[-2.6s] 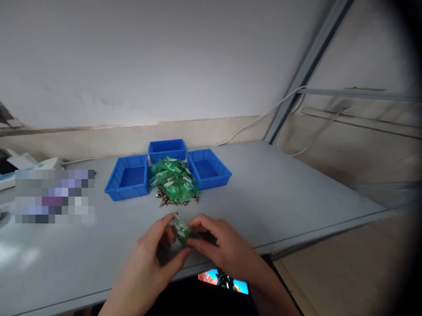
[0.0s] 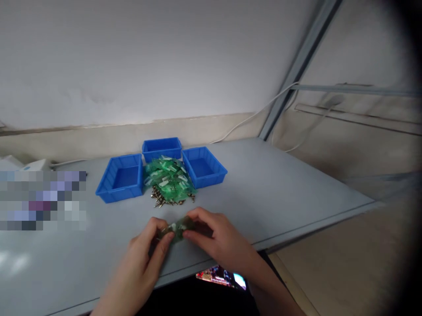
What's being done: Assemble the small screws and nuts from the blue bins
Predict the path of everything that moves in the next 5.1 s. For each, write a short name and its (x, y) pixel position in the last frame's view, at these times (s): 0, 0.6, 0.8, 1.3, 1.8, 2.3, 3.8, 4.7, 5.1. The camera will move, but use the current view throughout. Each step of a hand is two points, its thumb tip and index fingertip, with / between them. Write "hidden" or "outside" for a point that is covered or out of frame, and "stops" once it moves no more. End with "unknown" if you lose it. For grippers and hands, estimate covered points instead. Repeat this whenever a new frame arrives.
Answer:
small green translucent plastic bag with white parts: (176, 229) (179, 163) (178, 175) (169, 204) (167, 197) (171, 200) stops
left hand: (169, 232)/(170, 237) (178, 161)/(171, 165) (179, 171)/(173, 177) (158, 234)/(161, 214) (162, 208)/(153, 206) (164, 205)/(157, 211) (167, 208)/(162, 214) (164, 207)/(157, 216) (169, 212)/(169, 215)
right hand: (183, 233)/(183, 228) (180, 170)/(187, 171) (182, 183)/(189, 183) (175, 210)/(177, 209) (177, 206)/(180, 204) (177, 215)/(177, 202) (171, 210)/(177, 208) (174, 203)/(184, 203) (174, 206)/(180, 202)

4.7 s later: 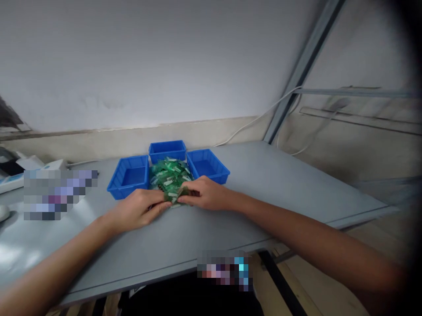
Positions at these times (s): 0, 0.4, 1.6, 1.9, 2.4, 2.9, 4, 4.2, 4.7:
left hand: (169, 204)/(163, 213) (174, 208)/(174, 213) (169, 198)/(162, 202) (167, 201)/(162, 205) (169, 200)/(166, 205) (169, 194)/(167, 194) (168, 199)/(172, 198) (167, 196)/(165, 202) (166, 194)/(160, 206)
right hand: (179, 201)/(188, 202) (178, 204)/(184, 201) (181, 192)/(187, 200) (180, 194)/(191, 200) (174, 208)/(175, 200) (185, 199)/(186, 198) (182, 193)/(191, 196) (181, 193)/(183, 194) (181, 212)/(169, 183)

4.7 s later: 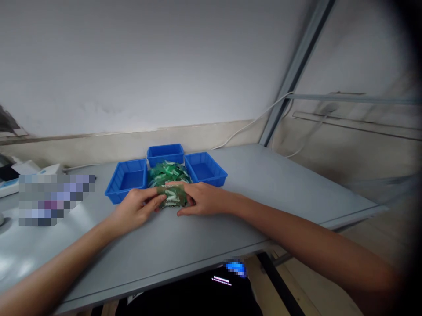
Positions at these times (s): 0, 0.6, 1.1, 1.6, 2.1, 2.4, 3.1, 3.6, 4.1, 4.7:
small green translucent plastic bag with white parts: (172, 196) (169, 193) (171, 195) (171, 193) (173, 197) (174, 199) (175, 205) (171, 210) (172, 210) (168, 208)
left hand: (165, 197)/(159, 209) (165, 194)/(160, 206) (167, 201)/(168, 200) (169, 203)/(159, 220) (169, 204)/(157, 220) (170, 206)/(159, 220) (172, 212)/(164, 220) (162, 236)/(160, 231) (170, 221)/(162, 226) (171, 218)/(167, 217)
right hand: (179, 215)/(167, 186) (178, 208)/(175, 196) (179, 201)/(184, 200) (178, 199)/(174, 188) (180, 202)/(189, 207) (180, 205)/(189, 210) (180, 212)/(190, 211) (180, 214)/(191, 213) (180, 215)/(192, 213) (181, 217)/(185, 211)

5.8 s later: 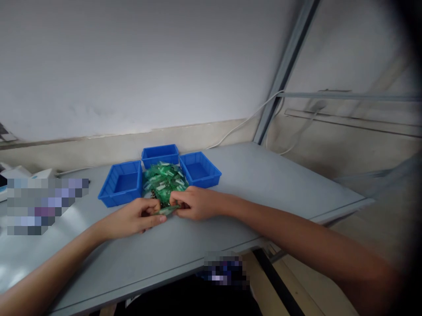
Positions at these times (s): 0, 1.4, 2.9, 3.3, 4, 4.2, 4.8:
left hand: (166, 218)/(157, 222) (166, 217)/(160, 216) (165, 220)/(167, 211) stops

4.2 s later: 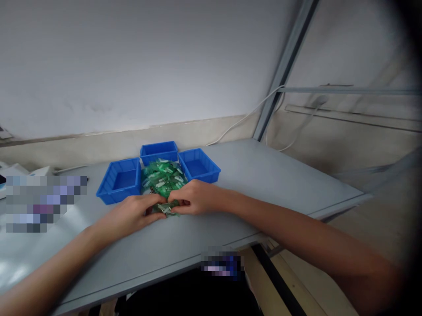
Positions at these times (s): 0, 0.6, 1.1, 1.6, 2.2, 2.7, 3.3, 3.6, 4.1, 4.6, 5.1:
small green translucent plastic bag with white parts: (166, 209) (165, 209) (165, 208) (165, 208) (166, 201) (168, 197) (164, 196) (162, 198) (162, 199) (168, 202) (165, 201)
left hand: (164, 215)/(166, 208) (164, 216)/(165, 209) (164, 215)/(162, 209) (164, 215)/(160, 212) (164, 214)/(155, 217) (163, 207)/(160, 214) (160, 202)/(159, 209) (163, 209)/(157, 211) stops
right hand: (173, 212)/(173, 209) (173, 210)/(172, 207) (173, 211)/(174, 208) (174, 211)/(173, 209) (172, 207)/(172, 200) (167, 211)/(170, 203) (169, 202)/(175, 202) (170, 204)/(173, 202) (168, 202)/(167, 204) (173, 209)/(165, 205) (170, 206)/(161, 205)

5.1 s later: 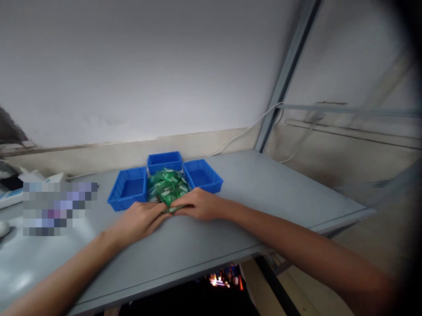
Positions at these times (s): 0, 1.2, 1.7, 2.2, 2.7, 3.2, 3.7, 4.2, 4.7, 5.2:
small green translucent plastic bag with white parts: (171, 210) (172, 209) (169, 210) (169, 206) (176, 203) (168, 205) (172, 201) (170, 198) (165, 191) (164, 162)
left hand: (169, 216)/(163, 220) (168, 214)/(168, 215) (170, 216)/(164, 223) (172, 216)/(168, 217) (167, 207)/(171, 198) (171, 211)/(167, 213) (167, 203)/(163, 204) (161, 195)/(164, 201) (157, 192)/(157, 184) (161, 209)/(161, 213)
right hand: (176, 215)/(168, 213) (176, 211)/(183, 212) (175, 216)/(182, 217) (172, 211)/(188, 211) (175, 210)/(179, 212) (174, 207)/(179, 203) (175, 205)/(177, 207) (180, 197)/(175, 194) (187, 192)/(172, 192) (169, 163)/(169, 161)

